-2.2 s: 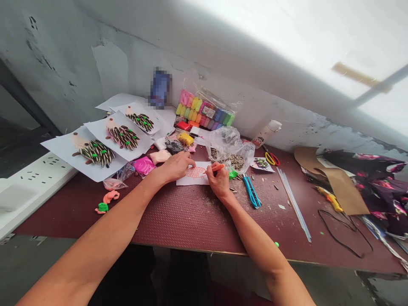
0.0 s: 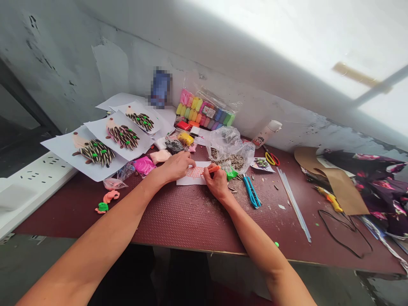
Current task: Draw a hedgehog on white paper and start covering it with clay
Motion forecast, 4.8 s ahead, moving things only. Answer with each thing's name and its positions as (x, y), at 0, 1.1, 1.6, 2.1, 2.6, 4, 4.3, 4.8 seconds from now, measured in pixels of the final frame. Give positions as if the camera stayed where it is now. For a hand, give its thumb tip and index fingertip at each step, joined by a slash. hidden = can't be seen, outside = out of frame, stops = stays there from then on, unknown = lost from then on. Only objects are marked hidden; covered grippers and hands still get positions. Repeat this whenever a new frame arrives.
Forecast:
orange marker: (212, 169) (212, 171) (217, 167) (221, 165) (221, 163) (215, 168) stops
right hand: (205, 168)/(206, 175) (204, 168)/(206, 176) (211, 164)/(210, 171) (212, 164)/(211, 171) (213, 162)/(212, 169) (208, 166)/(209, 172) stops

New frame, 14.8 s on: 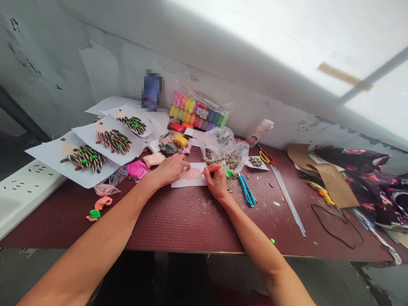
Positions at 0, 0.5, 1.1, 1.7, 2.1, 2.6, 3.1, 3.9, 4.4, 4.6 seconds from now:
orange marker: (212, 169) (212, 169) (217, 168) (223, 162) (216, 166) (212, 168) stops
left hand: (181, 167)/(189, 168) (182, 167)/(189, 169) (181, 167)/(189, 169) (180, 164)/(188, 166) (180, 166)/(186, 167) (180, 166)/(186, 166) (181, 166)/(187, 167) (180, 167)/(187, 168) (178, 160)/(185, 162) (178, 163)/(186, 163)
right hand: (205, 167)/(206, 174) (204, 168)/(206, 175) (208, 167)/(208, 174) (215, 164)/(216, 174) (214, 170)/(216, 172) (211, 170)/(212, 176) (213, 171)/(214, 175) (217, 170)/(216, 170) (209, 175)/(210, 179) (208, 175)/(209, 182)

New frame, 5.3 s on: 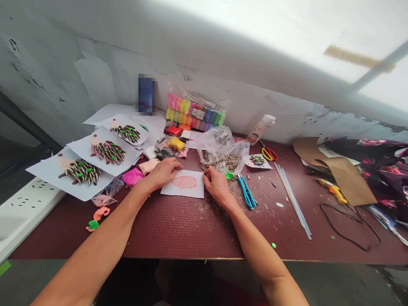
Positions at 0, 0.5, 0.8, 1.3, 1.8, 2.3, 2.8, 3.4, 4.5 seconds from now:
left hand: (174, 170)/(182, 171) (176, 167)/(182, 169) (176, 169)/(182, 170) (172, 158)/(178, 159) (174, 157)/(177, 159) (172, 155)/(175, 156) (173, 157)/(176, 158) (173, 157)/(176, 158) (174, 160)/(177, 160)
right hand: (205, 176)/(204, 174) (207, 173)/(205, 174) (209, 171)/(207, 172) (210, 175)/(205, 181) (210, 176)/(205, 179) (207, 172)/(202, 172) (210, 168)/(209, 176) (216, 166)/(213, 172) (205, 172)/(206, 179)

